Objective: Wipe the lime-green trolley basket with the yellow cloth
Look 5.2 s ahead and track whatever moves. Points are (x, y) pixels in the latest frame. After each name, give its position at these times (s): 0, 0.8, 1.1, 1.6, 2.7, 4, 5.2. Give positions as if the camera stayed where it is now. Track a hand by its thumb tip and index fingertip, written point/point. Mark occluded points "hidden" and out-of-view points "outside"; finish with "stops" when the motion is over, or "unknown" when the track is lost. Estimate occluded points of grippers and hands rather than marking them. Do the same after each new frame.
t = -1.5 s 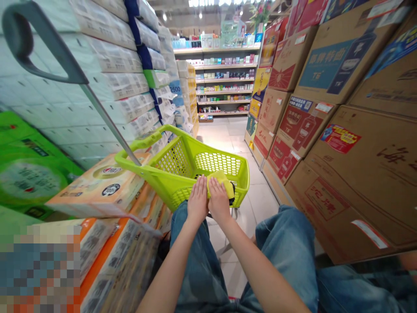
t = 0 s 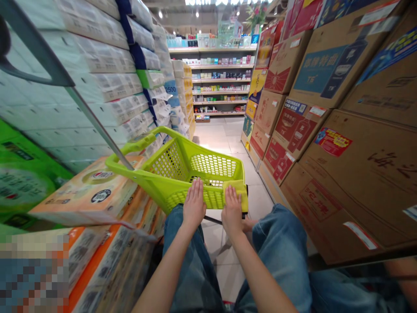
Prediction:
yellow cloth: (236, 194) (231, 192) (218, 190) (240, 193) (229, 193) (242, 195) (230, 193)
right hand: (228, 205)/(225, 187) (221, 202)/(218, 185) (208, 198)/(202, 183) (241, 208)/(233, 188) (224, 207)/(219, 186) (243, 212)/(235, 191) (222, 201)/(218, 186)

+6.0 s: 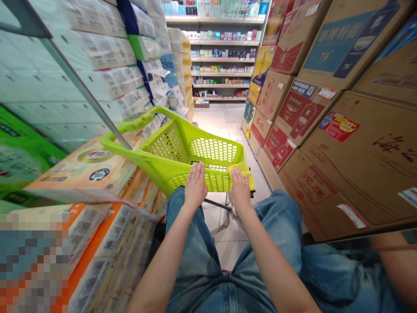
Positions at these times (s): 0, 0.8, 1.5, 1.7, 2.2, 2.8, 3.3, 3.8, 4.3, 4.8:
yellow cloth: (241, 176) (244, 176) (246, 175) (236, 174) (241, 174) (222, 173) (231, 175) (246, 177) (219, 172) (245, 176)
left hand: (203, 185)/(204, 164) (208, 178)/(204, 163) (207, 178)/(204, 163) (207, 178)/(204, 163) stops
right hand: (235, 186)/(230, 170) (241, 188)/(237, 171) (246, 190)/(239, 172) (230, 185)/(225, 169) (241, 190)/(232, 172) (217, 183)/(208, 168) (224, 187)/(219, 170) (245, 194)/(240, 173) (211, 183)/(205, 167) (244, 190)/(238, 171)

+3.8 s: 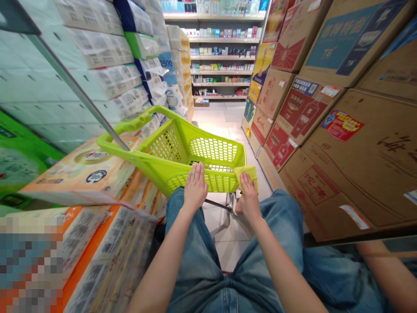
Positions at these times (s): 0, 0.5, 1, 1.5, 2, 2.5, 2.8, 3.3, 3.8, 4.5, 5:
yellow cloth: (246, 177) (219, 173) (245, 177) (224, 172) (228, 173) (243, 175) (232, 173) (244, 175) (220, 171) (225, 172) (246, 175)
right hand: (245, 195)/(240, 174) (211, 184)/(204, 168) (244, 191)/(238, 172) (220, 185)/(210, 168) (219, 183)/(214, 167) (242, 190)/(233, 171) (223, 184)/(219, 168) (242, 190)/(234, 172) (208, 180)/(202, 165) (215, 182)/(210, 167) (244, 192)/(237, 172)

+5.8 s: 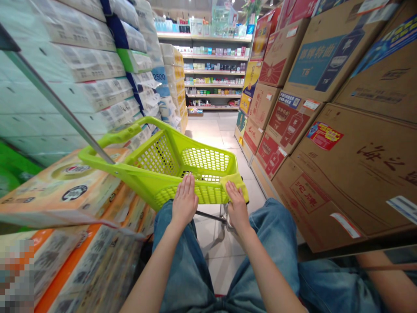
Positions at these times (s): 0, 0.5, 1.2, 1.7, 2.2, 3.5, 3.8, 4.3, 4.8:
yellow cloth: (235, 186) (214, 183) (215, 184) (235, 188) (211, 184) (230, 186) (213, 185) (237, 186) (215, 184)
right hand: (233, 203)/(225, 183) (202, 191)/(197, 176) (204, 195)/(200, 178) (234, 206)/(227, 185) (201, 197)/(193, 180) (222, 197)/(217, 179) (202, 193)/(194, 179) (234, 200)/(229, 181) (207, 197)/(199, 181)

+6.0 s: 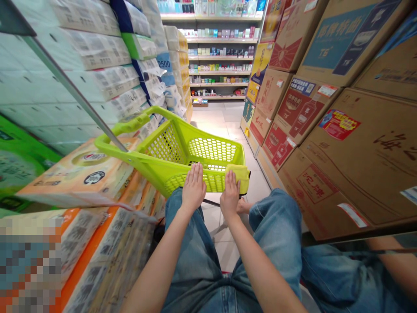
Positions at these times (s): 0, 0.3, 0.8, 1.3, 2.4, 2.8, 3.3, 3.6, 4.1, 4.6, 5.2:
yellow cloth: (237, 177) (220, 173) (241, 174) (244, 177) (233, 174) (234, 177) (235, 183) (238, 185) (244, 183) (237, 184) (223, 188)
lime-green shopping trolley: (186, 156) (186, 156) (188, 157) (195, 155) (209, 151) (209, 153) (208, 157) stops
left hand: (203, 181)/(202, 164) (202, 185)/(202, 165) (202, 183)/(203, 166) (215, 173)/(211, 164) (190, 167)/(192, 156) (193, 178)/(192, 164) (193, 185)/(191, 171) (195, 187)/(192, 173) (201, 211)/(206, 194) (199, 212)/(202, 193) (201, 215)/(203, 193)
right hand: (227, 189)/(227, 171) (213, 185)/(204, 170) (240, 181)/(233, 171) (245, 187)/(240, 176) (234, 188)/(226, 174) (236, 190)/(227, 175) (237, 195)/(230, 180) (239, 197)/(233, 182) (244, 200)/(240, 181) (238, 200)/(227, 185) (221, 204)/(211, 189)

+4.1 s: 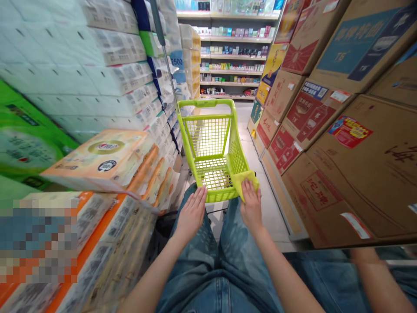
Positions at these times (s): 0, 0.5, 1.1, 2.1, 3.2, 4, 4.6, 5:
yellow cloth: (246, 183) (239, 183) (225, 185) (243, 182) (240, 182) (249, 180) (248, 182) (223, 187)
right hand: (245, 199)/(242, 181) (238, 199)/(229, 183) (222, 201)/(213, 186) (236, 196)/(232, 178) (238, 198)/(230, 182) (247, 196)/(240, 179) (245, 197)/(237, 181) (214, 201)/(208, 185)

